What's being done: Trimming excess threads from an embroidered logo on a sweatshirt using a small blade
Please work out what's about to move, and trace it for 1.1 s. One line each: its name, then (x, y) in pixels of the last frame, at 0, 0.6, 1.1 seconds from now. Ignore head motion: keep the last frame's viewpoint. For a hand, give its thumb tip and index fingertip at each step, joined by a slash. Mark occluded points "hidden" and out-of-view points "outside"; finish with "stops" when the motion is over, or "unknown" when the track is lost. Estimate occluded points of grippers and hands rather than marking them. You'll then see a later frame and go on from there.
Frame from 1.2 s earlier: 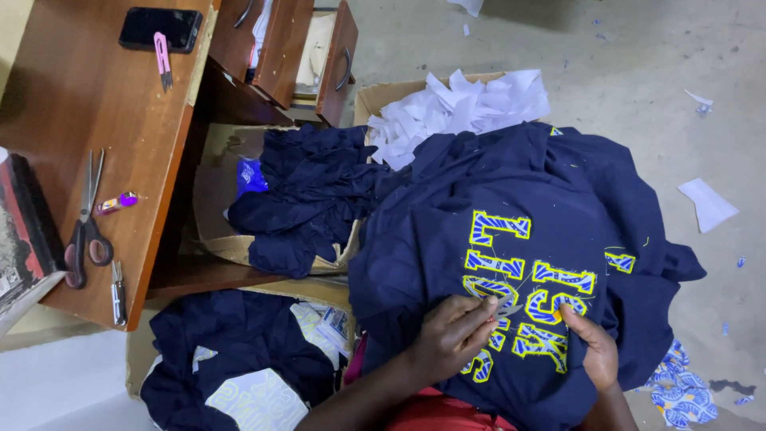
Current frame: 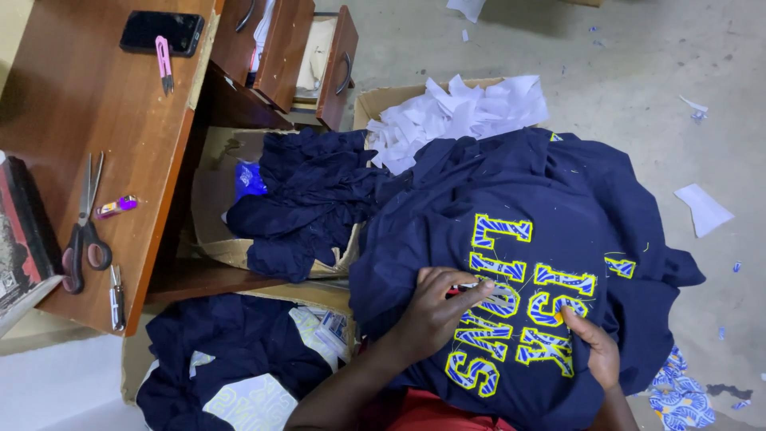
small thread-trimming blade: (476, 287) (499, 304) (483, 286)
left hand: (474, 297)/(491, 286) (484, 305)/(505, 299) (476, 289)/(495, 282)

